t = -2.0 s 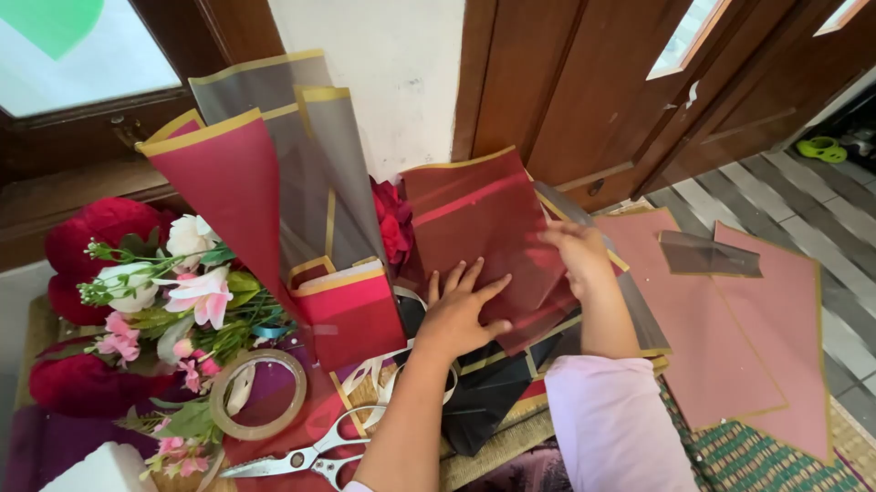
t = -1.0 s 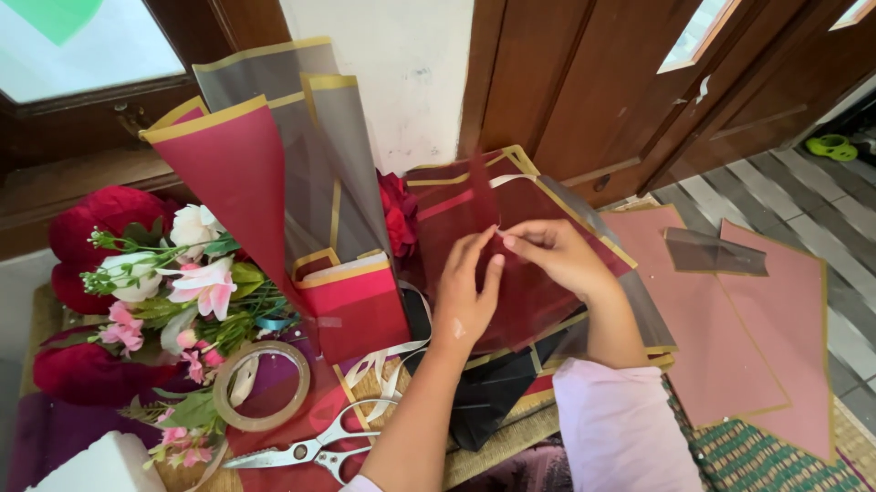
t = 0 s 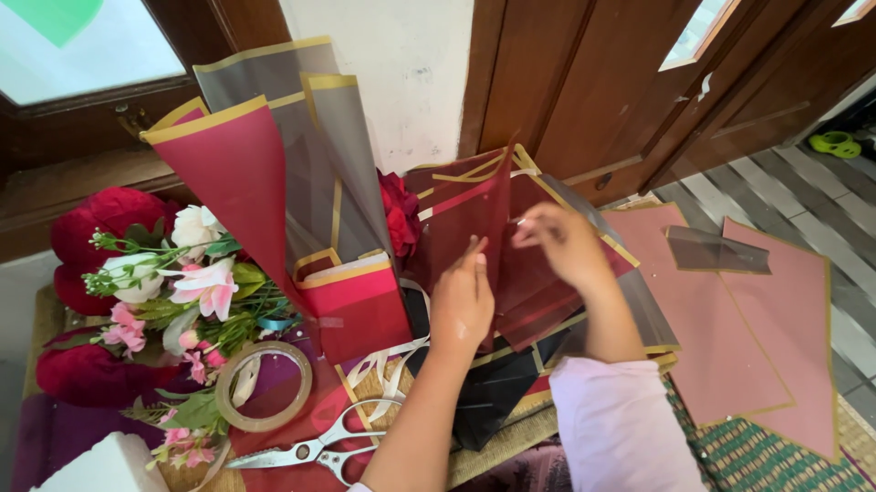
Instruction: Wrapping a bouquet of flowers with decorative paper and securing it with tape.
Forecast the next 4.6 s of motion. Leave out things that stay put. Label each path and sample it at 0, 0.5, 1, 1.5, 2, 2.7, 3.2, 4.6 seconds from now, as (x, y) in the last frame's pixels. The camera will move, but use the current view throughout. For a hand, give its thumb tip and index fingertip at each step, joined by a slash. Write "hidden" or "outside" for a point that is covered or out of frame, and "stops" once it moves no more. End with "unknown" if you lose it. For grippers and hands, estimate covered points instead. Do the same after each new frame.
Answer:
maroon gold-edged wrapping sheet: (490, 232) (484, 229) (489, 228) (484, 234) (487, 232) (522, 223) (515, 246) (507, 238)
left hand: (480, 260)/(484, 236) (458, 255)/(454, 224) (463, 258)/(465, 247) (457, 258)/(460, 243) (498, 252)/(492, 223) (473, 270)/(444, 230) (452, 268)/(430, 225) (472, 268)/(473, 249)
right hand: (529, 221)/(518, 225) (514, 228)/(501, 214) (450, 299)/(456, 313) (452, 302)/(482, 316) (520, 199)/(526, 211) (564, 220)/(572, 204) (549, 256)/(594, 207) (513, 246)/(525, 192)

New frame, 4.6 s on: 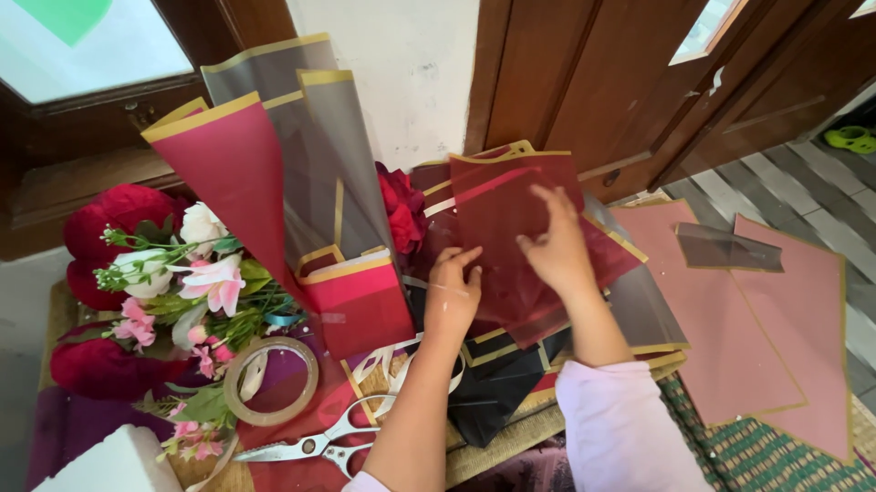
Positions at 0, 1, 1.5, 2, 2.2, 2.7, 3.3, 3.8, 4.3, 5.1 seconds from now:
maroon gold-edged wrapping sheet: (513, 235) (510, 234) (503, 215) (501, 218) (502, 221) (511, 225) (514, 233) (501, 229) stops
left hand: (478, 266)/(479, 247) (475, 269)/(465, 236) (477, 260)/(461, 218) (477, 266)/(458, 220) (475, 268)/(461, 224) (481, 269)/(479, 224) (506, 265)/(503, 260) (485, 282)/(479, 242) (481, 290)/(472, 246) (480, 292)/(473, 254)
right hand: (519, 243)/(531, 189) (525, 226)/(523, 199) (504, 241)/(558, 216) (515, 245)/(551, 214) (514, 246)/(554, 214) (505, 261)/(490, 239) (525, 261)/(522, 252) (487, 248)/(481, 240) (473, 248)/(468, 214) (502, 264)/(493, 231)

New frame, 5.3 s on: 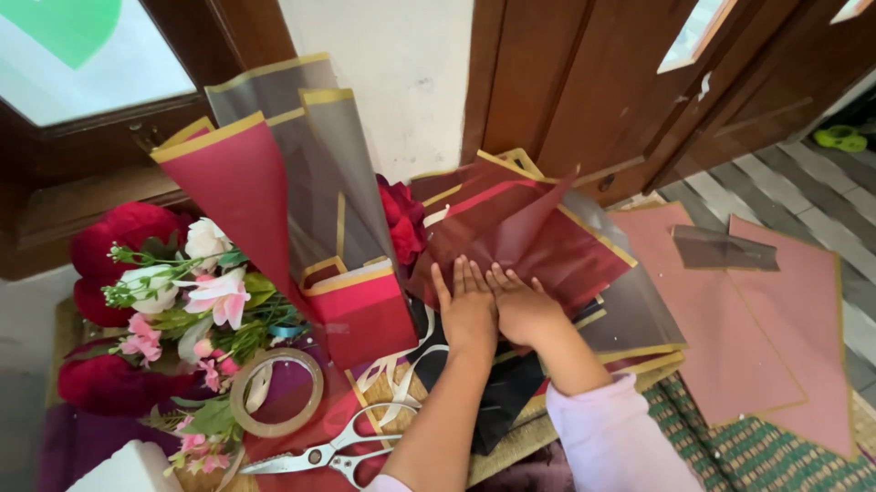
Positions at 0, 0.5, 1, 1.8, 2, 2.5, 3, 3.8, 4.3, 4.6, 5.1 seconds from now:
maroon gold-edged wrapping sheet: (493, 235) (492, 236) (499, 239) (492, 244) (494, 241) (493, 230) (486, 210) (428, 198) (415, 199) (444, 204) (464, 270)
left hand: (475, 302)/(471, 264) (508, 312)/(486, 268) (523, 327)/(499, 274) (492, 297)/(474, 296) (468, 303)/(469, 307) (469, 305)/(472, 293) (455, 307)/(460, 297) (405, 342)/(399, 320) (393, 325)/(390, 310) (397, 329)/(386, 311) (397, 331)/(361, 307)
right hand: (510, 314)/(491, 276) (531, 299)/(514, 261) (526, 300)/(513, 267) (535, 266)/(533, 236) (517, 274)/(527, 280) (482, 255)/(510, 259) (474, 275)/(483, 268) (413, 302)/(405, 282) (400, 300)/(400, 279) (390, 301)/(404, 280) (379, 299)/(404, 280)

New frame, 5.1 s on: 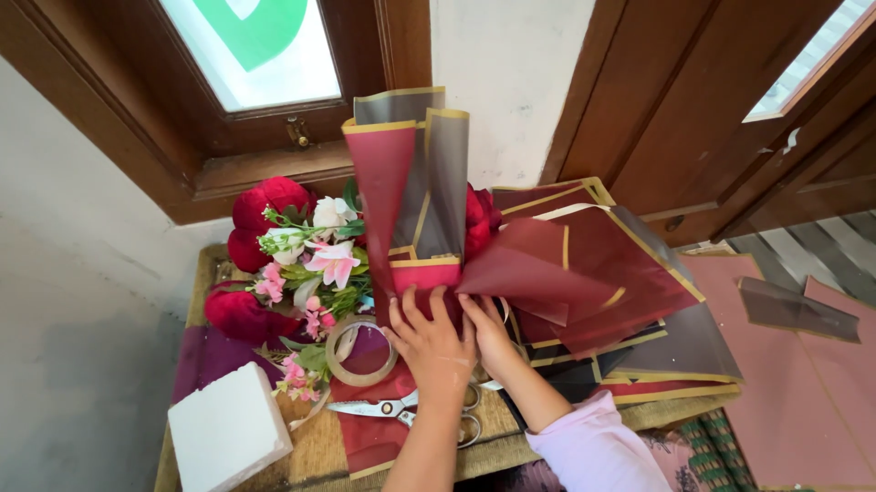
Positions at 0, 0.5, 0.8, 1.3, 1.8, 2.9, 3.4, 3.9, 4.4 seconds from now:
maroon gold-edged wrapping sheet: (534, 273) (541, 285) (535, 281) (541, 257) (536, 260) (464, 230) (416, 253) (403, 258) (405, 259)
red and gray paper bouquet base: (415, 225) (420, 226) (416, 225) (417, 228) (414, 229) (401, 248) (476, 323) (487, 354) (484, 358)
left hand: (467, 317)/(440, 290) (466, 321)/(444, 293) (468, 328)/(443, 292) (469, 305)/(458, 309) (452, 301)/(446, 307) (465, 319)/(462, 349) (427, 319)/(435, 306) (434, 320)/(452, 319) (429, 331)/(441, 327)
right hand: (457, 286)/(475, 277) (447, 284)/(476, 283) (458, 298)/(475, 288) (486, 283)/(482, 272) (467, 287)/(490, 270) (474, 291)/(475, 250) (495, 274)/(499, 244) (497, 283)/(498, 265) (501, 280)/(503, 279)

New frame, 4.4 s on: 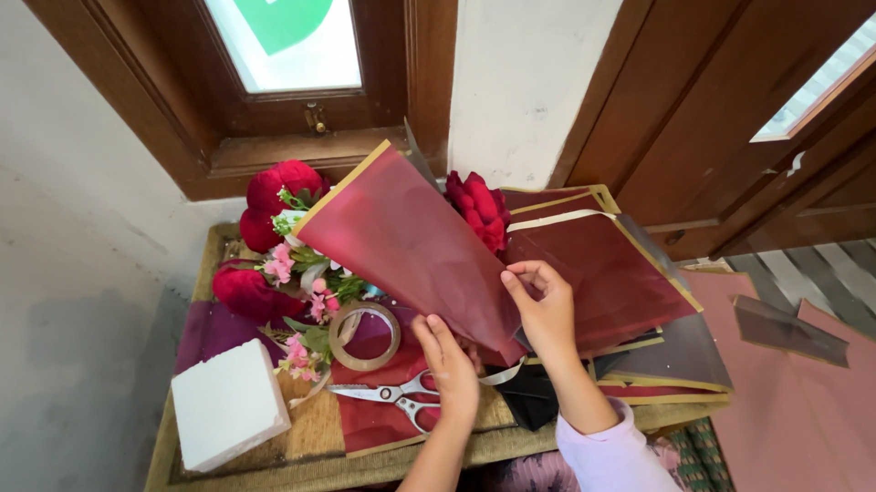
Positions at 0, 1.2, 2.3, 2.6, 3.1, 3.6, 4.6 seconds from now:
maroon gold-edged wrapping sheet: (413, 249) (410, 244) (406, 233) (401, 236) (404, 237) (397, 244) (401, 211)
red and gray paper bouquet base: (486, 348) (450, 288) stops
left hand: (432, 320)/(444, 318) (460, 325)/(486, 292) (455, 316)/(495, 267) (459, 317)/(490, 268) (472, 304)/(488, 274) (413, 364)/(434, 294) (430, 269)/(461, 238)
right hand: (506, 275)/(508, 274) (504, 288)/(500, 280) (480, 312)/(503, 256) (483, 304)/(502, 256) (499, 291)/(506, 257) (440, 343)/(450, 293) (492, 272)/(482, 237)

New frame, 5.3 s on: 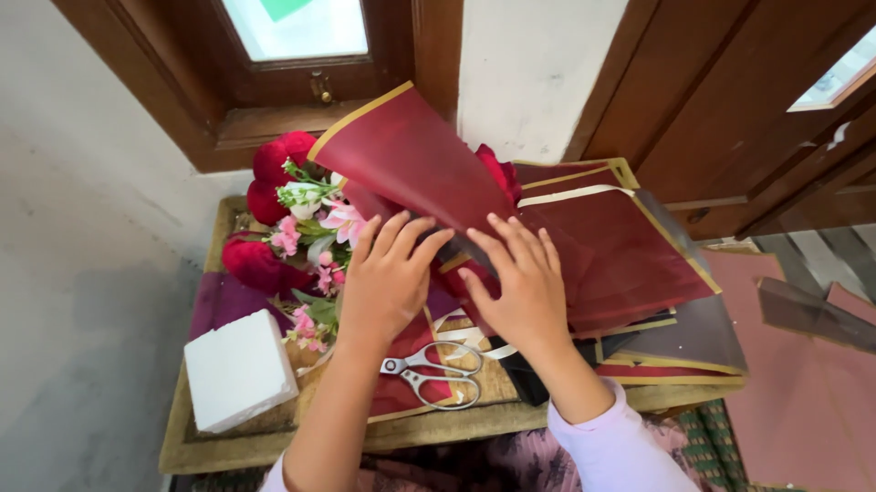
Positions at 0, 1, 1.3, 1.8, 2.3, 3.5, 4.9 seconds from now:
left hand: (423, 259)/(450, 233) (400, 349)/(403, 305) (396, 363)/(400, 313) (402, 357)/(408, 318) (399, 311)/(394, 312) (382, 291)/(382, 298) (408, 357)/(403, 331)
right hand: (463, 272)/(470, 231) (399, 319)/(400, 286) (402, 331)/(400, 303) (406, 349)/(410, 287) (410, 340)/(400, 304) (404, 346)/(392, 311) (409, 313)/(415, 289)

